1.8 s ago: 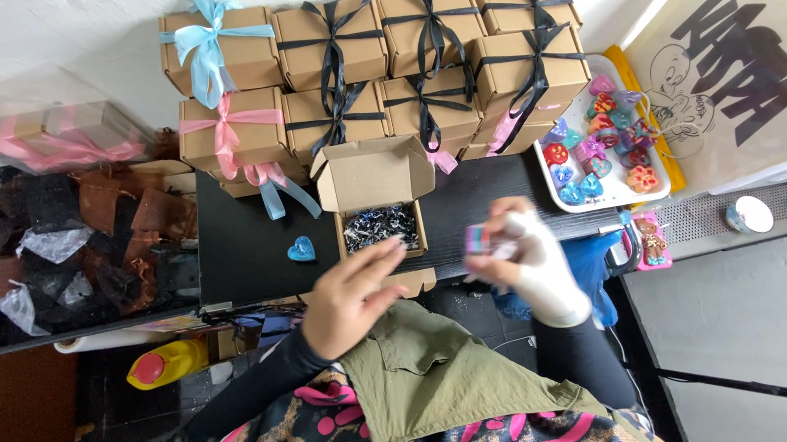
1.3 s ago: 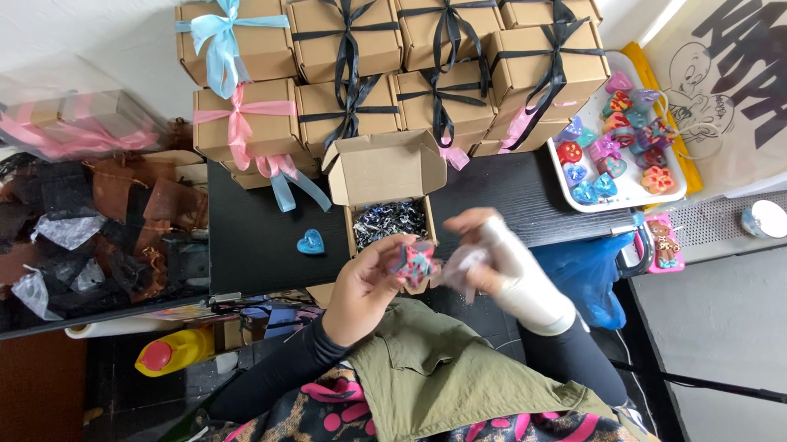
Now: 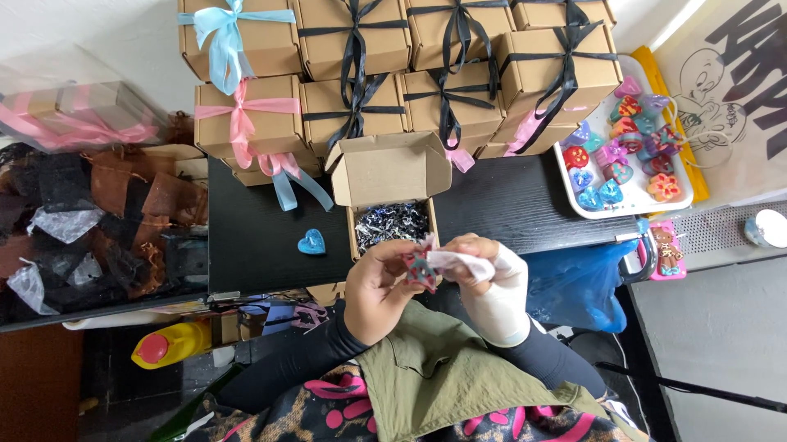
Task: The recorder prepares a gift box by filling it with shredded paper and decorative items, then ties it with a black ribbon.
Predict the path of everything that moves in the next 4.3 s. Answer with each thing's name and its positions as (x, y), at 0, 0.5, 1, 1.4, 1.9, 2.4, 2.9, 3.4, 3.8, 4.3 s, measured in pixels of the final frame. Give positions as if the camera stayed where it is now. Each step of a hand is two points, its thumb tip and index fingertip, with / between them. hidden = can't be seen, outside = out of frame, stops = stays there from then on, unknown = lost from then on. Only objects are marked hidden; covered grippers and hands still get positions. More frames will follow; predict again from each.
pink and teal star charm: (419, 266) (421, 255) (436, 272) (434, 255) (423, 236) (336, 237) (266, 255) (276, 249) stops
purple dotted heart charm: (575, 134) (575, 134) (575, 134) (575, 134) (575, 134) (575, 134) (588, 135) (595, 130) (540, 210) (439, 275)
pale pink wiping cloth: (462, 264) (461, 263) (468, 262) (464, 265) (422, 277) (503, 261) (525, 249) (548, 235) (567, 224) (483, 282)
left hand: (422, 283)/(413, 249) (430, 288)/(405, 247) (445, 309)/(433, 234) (441, 284)/(434, 228) (423, 264)/(412, 215) (345, 265)/(334, 219) (278, 267)/(242, 244) (294, 263)/(244, 230) (374, 270)/(372, 245) (428, 285)/(441, 251)
right hand: (457, 271)/(461, 255) (463, 263)/(471, 238) (462, 273)/(479, 255) (495, 259)/(476, 262) (412, 285)/(428, 273) (494, 263)/(487, 250) (577, 149)/(592, 123) (576, 143)/(594, 124) (520, 221)/(558, 192) (447, 319)/(470, 257)

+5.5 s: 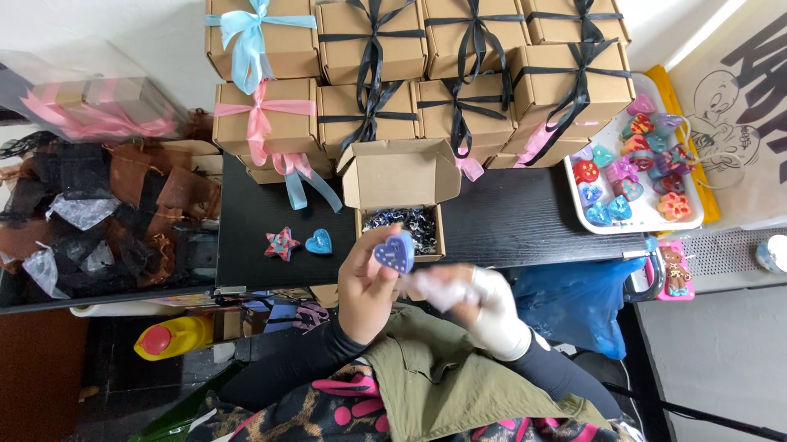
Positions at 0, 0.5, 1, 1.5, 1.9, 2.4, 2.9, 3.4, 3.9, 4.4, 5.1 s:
purple dotted heart charm: (393, 254) (449, 290) (433, 296) (348, 279) (332, 271) (345, 258) (349, 247) stops
pale pink wiping cloth: (440, 290) (431, 277) (455, 296) (645, 182) (644, 156) stops
white organza drawstring pouch: (82, 211) (82, 211) (82, 211) (82, 211) (82, 211) (82, 211) (82, 211) (82, 211) (82, 211) (97, 220) (49, 197)
left hand: (394, 270)/(398, 230) (450, 321)/(465, 272) (453, 320)/(447, 274) (371, 291)/(356, 257) (350, 278)/(332, 256) (354, 271)/(341, 244) (256, 244)/(254, 231) (195, 231)/(159, 201) (99, 223)/(46, 213) (106, 228)/(105, 228) (50, 219)/(36, 227)
right hand: (436, 306)/(426, 287) (476, 297)/(431, 257) (468, 292)/(427, 256) (616, 187)/(658, 176) (574, 212)/(601, 198) (496, 243)/(507, 227) (476, 228)/(491, 215) (446, 214)/(466, 200) (445, 208)/(461, 197) stops

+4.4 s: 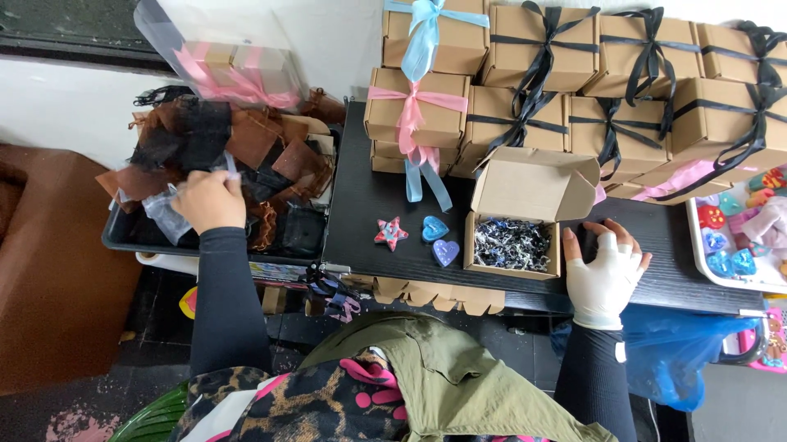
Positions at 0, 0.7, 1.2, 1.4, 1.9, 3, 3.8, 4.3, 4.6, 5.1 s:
white organza drawstring pouch: (224, 172) (205, 143) (170, 194) (186, 180) (163, 200) (399, 224) (535, 299) (568, 358) (516, 330) (424, 290)
white organza drawstring pouch: (216, 210) (216, 210) (216, 210) (216, 210) (208, 222) (391, 242) (483, 316) (491, 319) hidden hidden
left hand: (231, 182)/(229, 181) (202, 163)/(192, 167) (153, 176)/(170, 166) (198, 169)/(189, 177) (214, 237)/(198, 215) (380, 250)/(380, 242) (506, 309)/(503, 308) (528, 303)/(520, 284) (537, 364)/(530, 336) (449, 300)/(424, 280)
right hand: (565, 235)/(586, 228) (567, 235)/(588, 229) (567, 234)/(587, 230) (566, 235)/(586, 231) (568, 236)/(587, 232) (592, 260)/(591, 266) (562, 297)/(578, 292) (579, 343)/(590, 322) (523, 336)/(530, 316) (455, 271)/(465, 244)

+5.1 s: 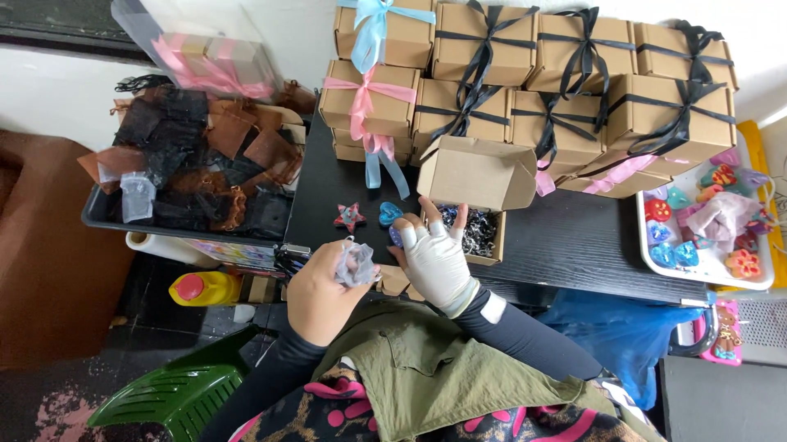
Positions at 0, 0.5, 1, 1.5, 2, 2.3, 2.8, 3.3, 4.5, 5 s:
purple dotted heart charm: (397, 233) (403, 218) (414, 223) (458, 267) (448, 272) (440, 268) (435, 265) (433, 292) (468, 300) (469, 277)
white organza drawstring pouch: (355, 264) (365, 258) (375, 253) (423, 262) (443, 264) (449, 259) (444, 259) (449, 278) (483, 290) (485, 267)
white organza drawstring pouch: hidden hidden hidden hidden hidden hidden hidden (423, 300) (443, 297) (456, 276)
left hand: (377, 273)/(354, 254) (381, 267)/(361, 242) (387, 265)/(373, 238) (420, 273)/(419, 246) (439, 280)/(443, 248) (461, 283)/(451, 262) (458, 287)/(448, 259) (442, 289)/(447, 274) (448, 265)/(479, 270) (484, 292)/(478, 246)
right hand: (394, 251)/(401, 225) (398, 243)/(405, 207) (413, 235)/(416, 197) (457, 290)/(454, 250) (447, 296)/(458, 245) (443, 301)/(464, 260) (451, 285)/(465, 272) (464, 289)/(474, 283) (536, 284)/(552, 285) (506, 293)/(501, 252)

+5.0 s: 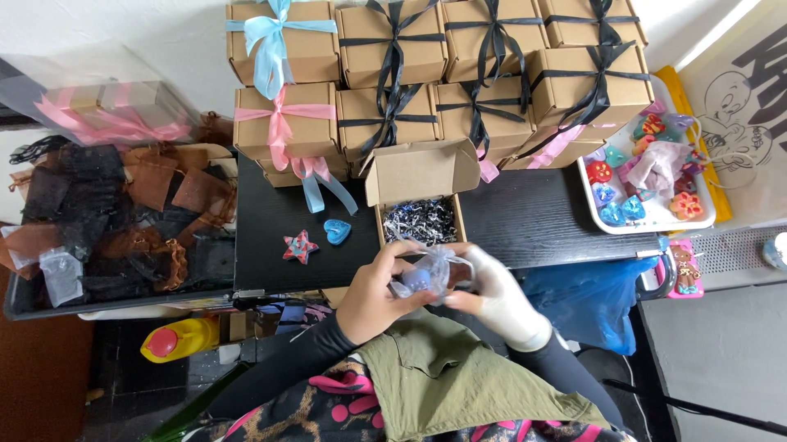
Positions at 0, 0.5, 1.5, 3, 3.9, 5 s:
purple dotted heart charm: (418, 281) (445, 225) (427, 229) (424, 237) stops
blue heart charm: (336, 231) (336, 231) (336, 231) (348, 237) (411, 313) (484, 308)
white organza drawstring pouch: (424, 275) (448, 219) (427, 223) (424, 232) stops
white organza drawstring pouch: (400, 289) hidden hidden (341, 281) (369, 274) (405, 319)
left hand: (433, 296)/(419, 248) (404, 263)/(402, 249) (380, 271)/(396, 258) (357, 252)/(338, 221) (388, 261)/(374, 232) (384, 285)/(381, 281)
right hand: (450, 296)/(440, 252) (453, 216)/(454, 204) (428, 241)/(440, 218) (442, 263)/(448, 260) (418, 339)/(392, 299) (494, 337)/(471, 297)

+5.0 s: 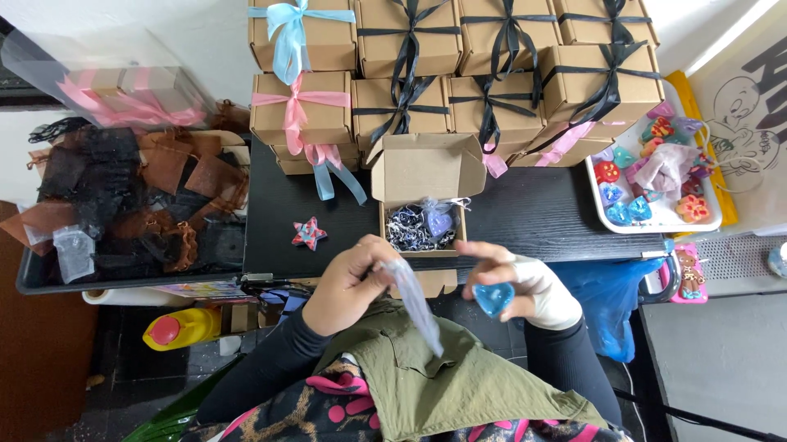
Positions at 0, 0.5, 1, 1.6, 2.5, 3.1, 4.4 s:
blue heart charm: (493, 297) (444, 298) (460, 316) (480, 311) (417, 275) (405, 301) (402, 276)
white organza drawstring pouch: (414, 303) (402, 303) (410, 305) (418, 291) (412, 279) (416, 290) (410, 271)
left hand: (395, 269)/(392, 266) (410, 268)/(406, 262) (406, 304)/(424, 242) (418, 318)/(428, 294) (426, 304)/(425, 281) (408, 263)/(421, 275) (377, 225)/(398, 217)
right hand: (503, 324)/(482, 283) (448, 322)/(429, 292) (468, 332)/(435, 315) (486, 331)/(462, 314) (428, 314)/(440, 289) (442, 289)/(448, 285) (444, 299)/(436, 252)

